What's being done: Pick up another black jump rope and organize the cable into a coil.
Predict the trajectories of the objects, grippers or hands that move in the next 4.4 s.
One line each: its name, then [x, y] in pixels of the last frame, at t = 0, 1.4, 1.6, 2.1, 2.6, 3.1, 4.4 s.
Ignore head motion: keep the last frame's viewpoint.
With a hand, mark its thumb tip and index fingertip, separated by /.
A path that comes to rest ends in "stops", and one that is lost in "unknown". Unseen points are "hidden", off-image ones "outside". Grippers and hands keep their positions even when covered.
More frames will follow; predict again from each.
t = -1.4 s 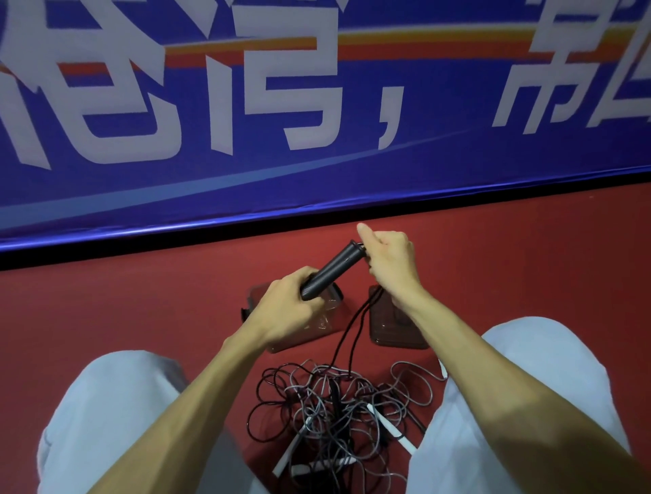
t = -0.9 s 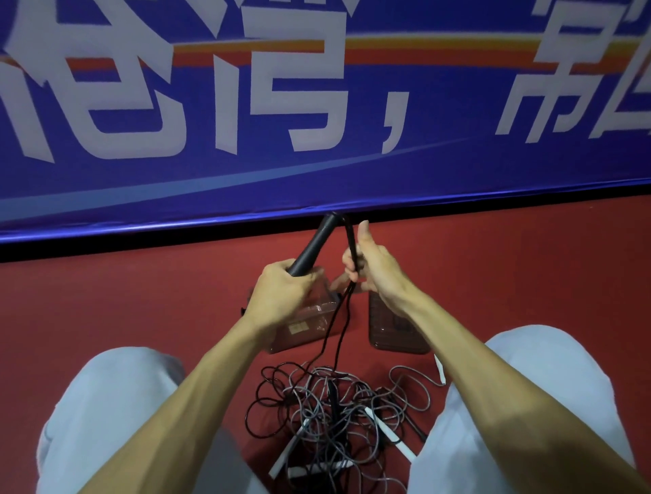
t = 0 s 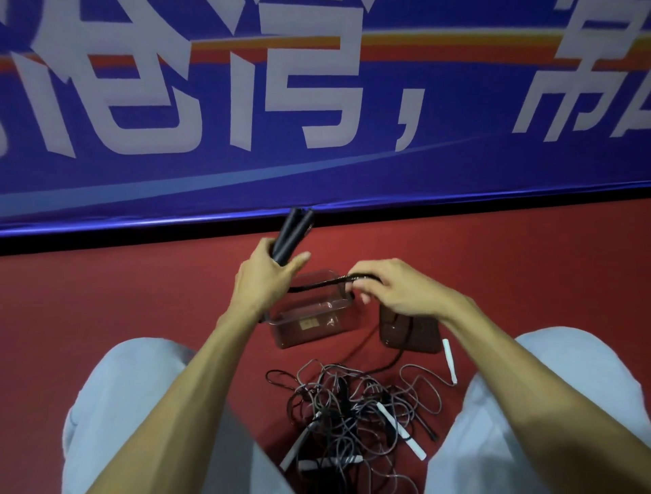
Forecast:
black jump rope: [285, 247] [319, 261] [321, 271] [348, 317] [346, 304] [345, 297] [330, 299]
left hand: [307, 250]/[286, 246] [295, 255]/[313, 282] [296, 267]/[300, 288] [333, 301]/[320, 312] [339, 280]/[341, 284] [341, 312]/[351, 274] [329, 317]/[328, 301]
right hand: [353, 280]/[348, 289] [345, 315]/[345, 314] [349, 324]/[347, 319] [347, 290]/[353, 281] [344, 277]/[356, 282] [357, 263]/[364, 279] [362, 284]/[349, 282]

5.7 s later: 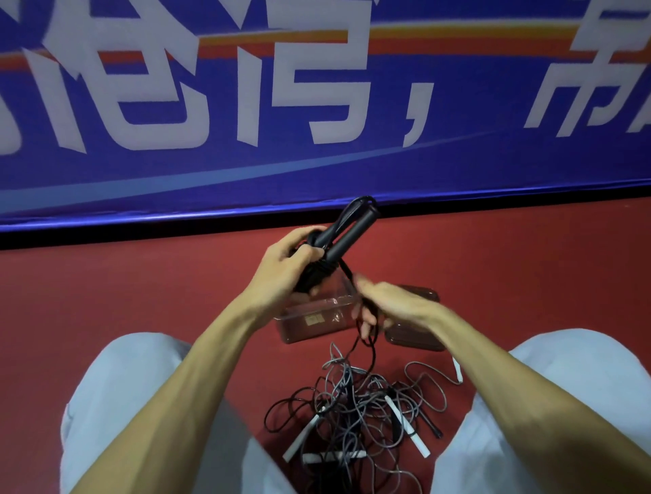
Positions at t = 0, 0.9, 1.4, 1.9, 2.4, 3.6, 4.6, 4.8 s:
black jump rope: [329, 253] [316, 283] [349, 310] [328, 246] [271, 231] [356, 308] [313, 256] [322, 282]
left hand: [318, 253]/[335, 232] [314, 303]/[314, 279] [364, 327]/[358, 314] [313, 249]/[332, 235] [275, 233]/[272, 225] [383, 330]/[373, 314] [324, 261]/[315, 248] [332, 298]/[324, 275]
right hand: [348, 278]/[359, 321] [349, 287]/[336, 285] [361, 262]/[364, 266] [345, 323]/[358, 320] [355, 304]/[347, 306] [364, 261]/[367, 259] [362, 292]/[358, 286] [369, 299]/[348, 300]

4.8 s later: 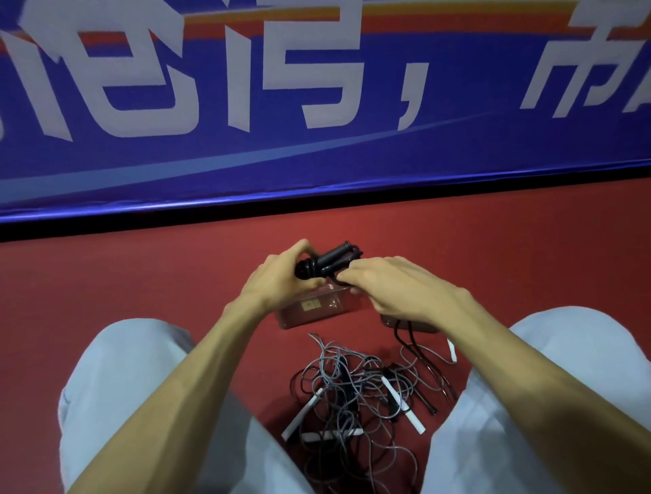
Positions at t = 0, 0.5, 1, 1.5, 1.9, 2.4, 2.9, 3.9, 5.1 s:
black jump rope: [316, 266] [333, 287] [332, 259] [315, 244] [308, 256] [340, 288] [342, 270] [317, 261] [340, 273]
left hand: [326, 281]/[319, 259] [355, 306]/[339, 287] [333, 261]/[348, 239] [321, 238]/[326, 228] [319, 271]/[313, 246] [362, 306]/[361, 279] [352, 280]/[367, 261] [323, 269]/[322, 247] [350, 264]/[361, 258]
right hand: [363, 281]/[342, 283] [341, 269]/[359, 255] [369, 227]/[360, 241] [363, 282]/[377, 290] [347, 274]/[342, 276] [352, 253]/[354, 257] [357, 243]/[363, 251] [344, 291]/[360, 295] [362, 230]/[374, 256]

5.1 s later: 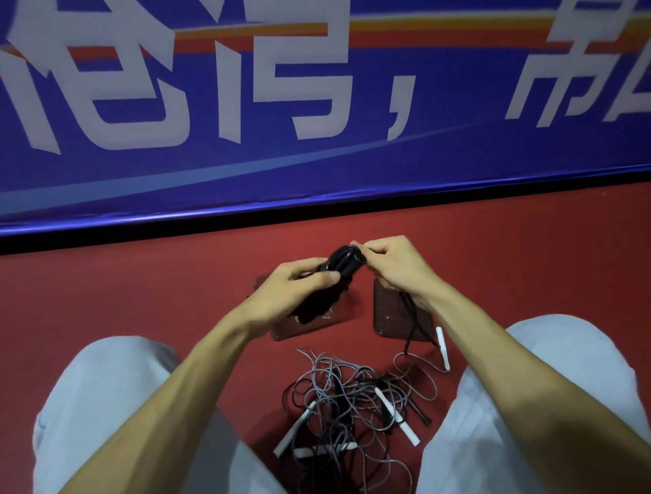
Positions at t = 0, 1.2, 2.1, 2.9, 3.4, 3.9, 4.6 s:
black jump rope: [328, 285] [327, 309] [308, 281] [293, 260] [309, 296] [311, 292] [314, 286]
left hand: [337, 276]/[348, 269] [333, 327]/[325, 315] [317, 259]/[329, 244] [307, 257]/[304, 244] [328, 273]/[330, 267] [325, 265]/[331, 251] [327, 260]/[333, 239]
right hand: [349, 242]/[361, 267] [325, 294]/[316, 292] [340, 250]/[355, 281] [339, 242]/[314, 249] [340, 234]/[336, 240] [340, 231]/[331, 225] [344, 248]/[346, 250]

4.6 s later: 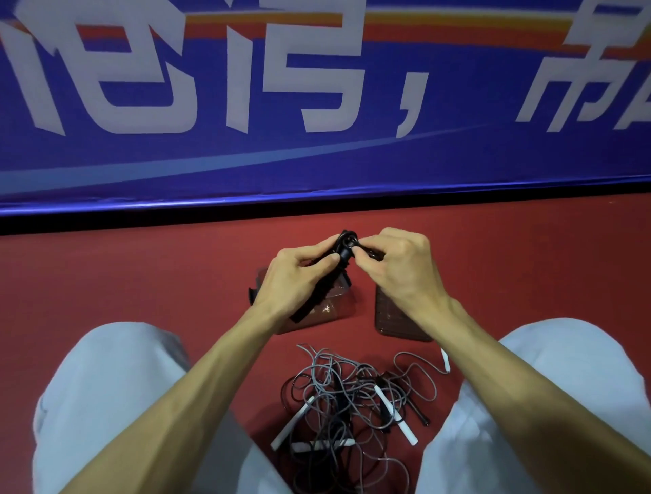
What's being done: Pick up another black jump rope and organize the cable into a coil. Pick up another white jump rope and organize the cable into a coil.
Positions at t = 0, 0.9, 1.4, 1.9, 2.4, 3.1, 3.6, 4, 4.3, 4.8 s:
black jump rope: [323, 280] [329, 262] [331, 279] [338, 300] [268, 326] [228, 399] [237, 409] [242, 414] stops
white-handled jump rope with gray cable: [293, 424] [293, 424] [293, 424] [293, 424] [293, 424] [293, 424] [274, 410] [292, 341] [307, 279] [306, 224]
left hand: [338, 254]/[346, 233] [339, 258]/[329, 215] [332, 283]/[336, 262] [338, 308]/[336, 291] [287, 319]/[286, 303] [237, 392]/[226, 387] [231, 400]/[226, 395] [282, 316]/[275, 329] [294, 255]/[291, 260] [269, 225]/[274, 226]
right hand: [356, 243]/[357, 245] [346, 243]/[355, 236] [340, 273]/[341, 263] [370, 233]/[368, 242] [328, 269]/[318, 264] [275, 410]/[273, 409] [276, 411]/[272, 410] [285, 337]/[285, 334] [297, 269]/[298, 265] [338, 214]/[339, 234]

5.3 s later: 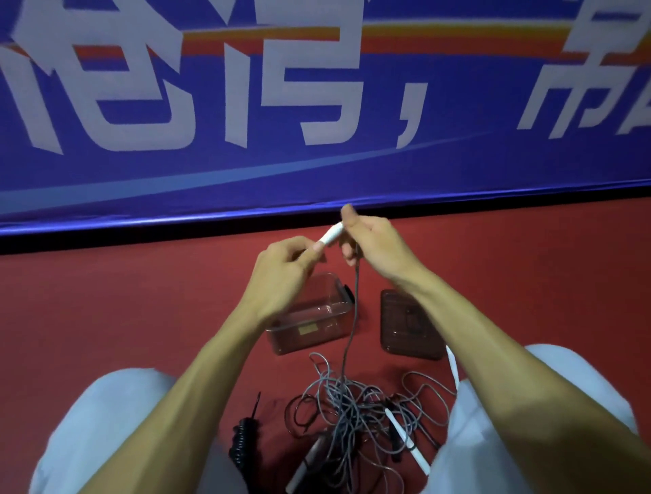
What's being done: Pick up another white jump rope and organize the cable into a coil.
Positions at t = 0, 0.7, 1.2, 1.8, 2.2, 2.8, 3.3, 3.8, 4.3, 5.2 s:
white-handled jump rope with gray cable: [325, 240] [272, 254] [333, 307] [278, 255] [248, 253] [323, 317] [292, 273] [269, 259] [324, 297] [247, 254]
left hand: [322, 241]/[324, 264] [292, 240]/[287, 249] [358, 300]/[369, 299] [290, 221]/[300, 224] [251, 217]/[261, 218] [350, 309]/[355, 318] [305, 243]/[320, 245] [275, 224]/[288, 223] [343, 300]/[343, 316] [248, 209]/[258, 211]
right hand: [340, 205]/[330, 244] [352, 261]/[345, 260] [404, 204]/[392, 199] [335, 299]/[317, 291] [328, 282]/[322, 283] [388, 205]/[384, 206] [351, 262]/[340, 258] [338, 269]/[327, 264] [378, 212]/[379, 208] [310, 294]/[306, 299]

